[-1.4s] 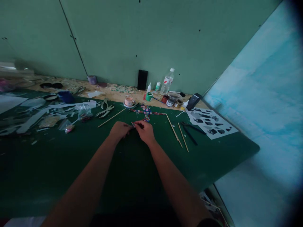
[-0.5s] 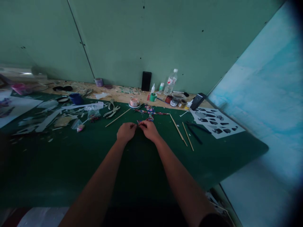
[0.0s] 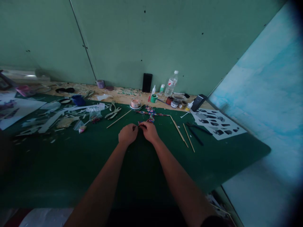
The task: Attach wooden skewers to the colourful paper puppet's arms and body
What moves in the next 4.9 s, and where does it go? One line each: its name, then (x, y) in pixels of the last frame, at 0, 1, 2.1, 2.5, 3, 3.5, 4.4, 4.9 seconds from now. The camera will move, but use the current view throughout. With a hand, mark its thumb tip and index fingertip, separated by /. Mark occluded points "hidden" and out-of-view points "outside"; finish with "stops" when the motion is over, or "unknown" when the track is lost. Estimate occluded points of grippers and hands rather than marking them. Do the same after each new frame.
wooden skewer: (189, 137) (189, 137) (190, 131) (138, 117) (131, 114) (140, 110) (130, 118) (128, 116)
left hand: (137, 127)/(136, 129) (137, 128)/(138, 125) (137, 128)/(138, 128) (141, 116)/(141, 114) (131, 108)/(129, 107) (141, 104)/(139, 104) (139, 106)/(140, 106) (136, 104)/(137, 103)
right hand: (141, 126)/(137, 126) (143, 125)/(141, 124) (190, 134)/(191, 138) (144, 125)/(144, 127) (138, 120)/(136, 120) (140, 117)/(140, 116) (154, 103)/(152, 103) (150, 102)/(149, 102)

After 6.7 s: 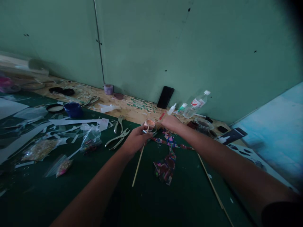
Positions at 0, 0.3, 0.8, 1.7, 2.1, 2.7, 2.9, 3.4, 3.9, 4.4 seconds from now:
wooden skewer: (140, 158) (139, 157) (146, 157) (148, 155) (151, 155) (150, 156) (151, 156) (148, 157) (145, 153) (145, 156)
left hand: (153, 133)/(153, 130) (153, 133)/(152, 129) (165, 142)/(164, 142) (167, 148)/(164, 152) (167, 148)/(164, 152) (167, 149)/(165, 153) (168, 147)/(166, 151) (165, 151)/(164, 153) (167, 150)/(166, 152) (166, 150)/(163, 154)
right hand: (164, 123)/(162, 125) (164, 122)/(163, 125) (165, 145)/(162, 148) (168, 149)/(167, 153) (170, 151)/(167, 152) stops

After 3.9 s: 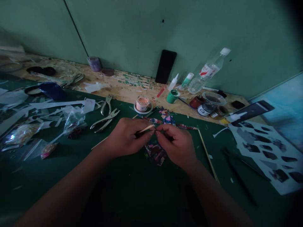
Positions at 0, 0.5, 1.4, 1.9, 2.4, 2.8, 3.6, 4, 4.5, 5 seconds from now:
wooden skewer: (124, 137) (125, 140) (130, 141) (129, 140) (132, 131) (131, 132) (132, 128) (132, 128) (132, 129) (131, 131)
left hand: (152, 133)/(152, 134) (152, 132)/(150, 136) (152, 129)/(156, 126) (152, 132)/(156, 130) (156, 136)/(156, 133) (155, 135)/(156, 133) (153, 135)/(155, 136) (152, 134)/(154, 136) (154, 136)/(155, 136) (155, 137)/(156, 139)
right hand: (157, 134)/(155, 133) (157, 134)/(155, 134) (164, 131)/(162, 135) (162, 132)/(161, 136) (162, 132)/(161, 137) (161, 134)/(159, 135) (160, 134)/(160, 136) (159, 133)/(159, 137) (160, 136)/(159, 134) (161, 135)/(160, 136)

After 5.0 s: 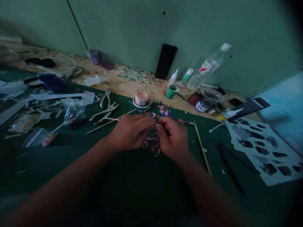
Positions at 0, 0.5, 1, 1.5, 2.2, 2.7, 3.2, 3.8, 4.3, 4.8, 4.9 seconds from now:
colourful paper puppet: (157, 131) (157, 131) (162, 123) (159, 113) (160, 114) (159, 113) (161, 111) (162, 112) stops
wooden skewer: (129, 122) (123, 122) (118, 119) (130, 144) (130, 141) (130, 141) (125, 153) (128, 141) (126, 125) (127, 124) (128, 124)
left hand: (151, 128)/(152, 130) (147, 120)/(147, 119) (144, 114)/(143, 116) (157, 122)/(155, 127) (155, 120)/(154, 125) (157, 122)/(154, 126) (153, 122)/(151, 126) (154, 128)/(151, 120) (152, 128)/(152, 127) (154, 132)/(151, 130) (153, 130)/(152, 130)
right hand: (158, 126)/(156, 127) (146, 141)/(150, 129) (146, 142)/(142, 138) (164, 117)/(158, 112) (162, 120)/(156, 113) (161, 122)/(154, 115) (160, 123)/(152, 119) (158, 125)/(152, 123) (159, 125)/(156, 126) (162, 125)/(156, 128) (163, 125)/(156, 128)

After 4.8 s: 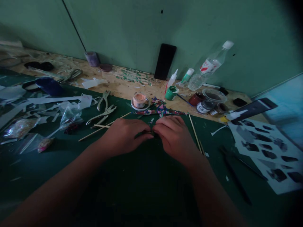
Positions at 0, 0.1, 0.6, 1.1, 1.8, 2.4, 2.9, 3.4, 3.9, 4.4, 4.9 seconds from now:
colourful paper puppet: (161, 115) (161, 115) (160, 117) (160, 117) (160, 117) (159, 117) (159, 118) (159, 118) (159, 116) (157, 122) (158, 122)
wooden skewer: (123, 129) (124, 129) (122, 129) (122, 129) (113, 124) (111, 123) (109, 130) (107, 135) (109, 136) (104, 152) hidden
left hand: (151, 137)/(148, 135) (150, 135)/(149, 134) (148, 131)/(148, 132) (148, 132)/(148, 132) (141, 133)/(138, 134) (139, 131)/(135, 132) (140, 132)/(138, 134) (138, 132)/(137, 135) (140, 131)/(138, 134) (138, 136)/(133, 140) (135, 135)/(131, 137)
right hand: (159, 130)/(153, 133) (160, 130)/(154, 132) (153, 133)/(152, 133) (154, 132)/(153, 134) (154, 135)/(150, 138) (151, 132)/(147, 133) (149, 132)/(149, 136) (150, 132)/(149, 137) (149, 132)/(148, 135) (171, 118)/(167, 117) (157, 128)/(162, 125)

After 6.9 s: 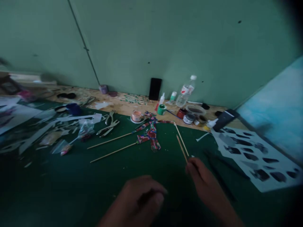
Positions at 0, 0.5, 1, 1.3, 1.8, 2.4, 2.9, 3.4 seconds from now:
wooden skewer: (185, 156) (166, 136) (171, 135) (168, 136) (169, 136) (167, 135) (181, 137) (180, 135)
right hand: (189, 163)/(188, 169) (166, 138)/(165, 140) (172, 135)/(170, 136) (169, 137)/(167, 139) (169, 137)/(168, 139) (169, 136)/(166, 136) (167, 137)/(164, 136) (166, 137)/(162, 136)

